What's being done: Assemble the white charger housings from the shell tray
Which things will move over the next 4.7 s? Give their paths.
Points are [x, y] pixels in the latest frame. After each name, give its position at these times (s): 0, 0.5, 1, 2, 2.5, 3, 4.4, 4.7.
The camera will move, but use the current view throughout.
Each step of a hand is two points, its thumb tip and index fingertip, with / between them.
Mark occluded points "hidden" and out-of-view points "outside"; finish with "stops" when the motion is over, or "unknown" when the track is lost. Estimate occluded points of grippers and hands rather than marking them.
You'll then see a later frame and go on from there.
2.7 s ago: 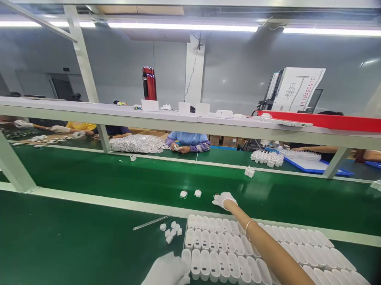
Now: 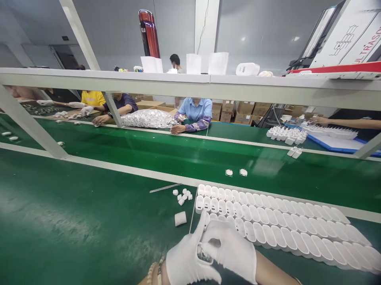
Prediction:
white charger shell: [204, 253] [210, 191] [317, 188] stops
white charger shell: [199, 203] [199, 203] [199, 203] [190, 232] [192, 241] [195, 244] [236, 176] [259, 177]
circuit board with white cap: [243, 173] [243, 173] [234, 190] [207, 237] [196, 244] [198, 243] hidden hidden
left hand: [219, 282]/[205, 211] [197, 223]/[201, 204] [189, 215]/[198, 207] [194, 227]/[199, 213] [192, 226]/[189, 210] [194, 230]/[191, 213] [191, 204]/[198, 195] unknown
right hand: [210, 242]/[204, 252] [209, 195]/[207, 196] [240, 159]/[243, 157] [217, 236]/[213, 222] [213, 257]/[201, 242] [207, 256]/[199, 237] [217, 175]/[220, 177] [244, 158]/[246, 157]

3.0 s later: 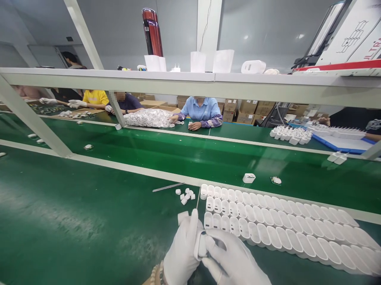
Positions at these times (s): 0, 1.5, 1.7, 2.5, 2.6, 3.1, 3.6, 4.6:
white charger shell: [199, 245] [241, 176] [265, 177] stops
white charger shell: [204, 191] [204, 191] [204, 197] [204, 219] [206, 235] [211, 247] [211, 250] [215, 253]
circuit board with white cap: [276, 180] [276, 180] [276, 180] [270, 178] [268, 177] [213, 246] [212, 253] [207, 252]
left hand: [197, 231]/[195, 213] [194, 204]/[201, 195] unknown
right hand: [211, 257]/[203, 238] [221, 176]/[224, 178] [248, 158]/[250, 157] unknown

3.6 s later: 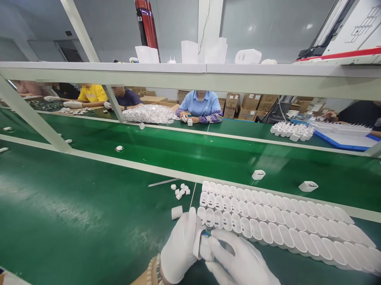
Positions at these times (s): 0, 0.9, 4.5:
white charger shell: [198, 243] [205, 248] [291, 215]
right hand: [220, 252]/[211, 241] [207, 246]/[202, 234] unknown

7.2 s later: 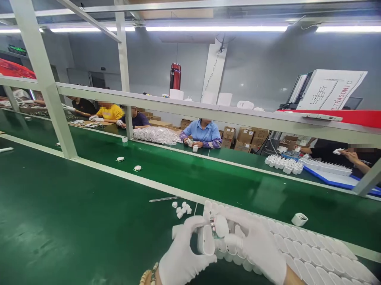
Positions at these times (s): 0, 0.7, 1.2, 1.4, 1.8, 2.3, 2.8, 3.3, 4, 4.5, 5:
white charger shell: hidden [205, 258] [206, 261] [205, 259] [208, 260] outside outside [210, 259] [225, 194] [243, 195] [243, 195]
white charger shell: [207, 220] [207, 220] [207, 220] [207, 220] [207, 220] [207, 220] [207, 220] [207, 220] [201, 227] [196, 224] [200, 225]
circuit board with white cap: [220, 226] [233, 251] [233, 256] [229, 254] [223, 253] [221, 283] [218, 283] [215, 258] hidden hidden hidden
circuit board with white cap: [138, 168] [138, 168] [138, 168] [138, 168] [138, 168] [138, 168] [138, 168] [138, 168] [138, 168] [179, 180] [212, 213]
right hand: [220, 235]/[215, 217] [223, 274]/[224, 275] [232, 275]/[226, 272] [216, 270]/[217, 262] [208, 280]/[202, 242] [216, 277]/outside [217, 281]/outside [206, 274]/[198, 255] [212, 182]/[215, 181] [178, 175]/[180, 175] [219, 230]/[215, 217]

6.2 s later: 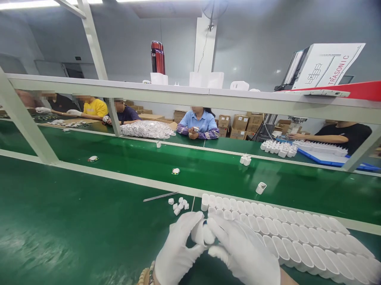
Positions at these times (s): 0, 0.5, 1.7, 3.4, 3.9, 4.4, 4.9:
white charger shell: [198, 233] [202, 252] [203, 284] [206, 251] [243, 188] [250, 191] [263, 196]
white charger shell: [205, 202] [205, 202] [205, 202] [205, 202] [205, 202] [196, 209] hidden
circuit board with white cap: [208, 234] [204, 257] hidden [208, 255] hidden hidden hidden
circuit board with white cap: [176, 171] [176, 171] [176, 171] [176, 171] [176, 171] [186, 196] [210, 253]
left hand: [200, 237]/[201, 216] [211, 255]/[208, 213] [204, 271]/[205, 232] [214, 250]/[217, 223] [197, 223]/[203, 205] [197, 210]/[197, 213] unknown
right hand: [210, 251]/[209, 242] [205, 274]/[195, 248] outside/[186, 247] [201, 274]/[194, 257] [234, 179]/[236, 180] unknown

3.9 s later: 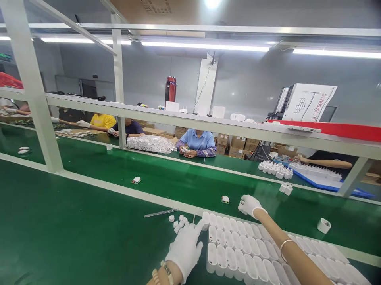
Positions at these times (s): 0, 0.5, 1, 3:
white charger shell: [243, 207] [249, 209] [260, 212] [260, 212]
white charger shell: [205, 220] [198, 227] hidden hidden
circuit board with white cap: [226, 199] [224, 213] [220, 251] hidden
left hand: [198, 242]/[204, 223] [199, 227]/[199, 231] unknown

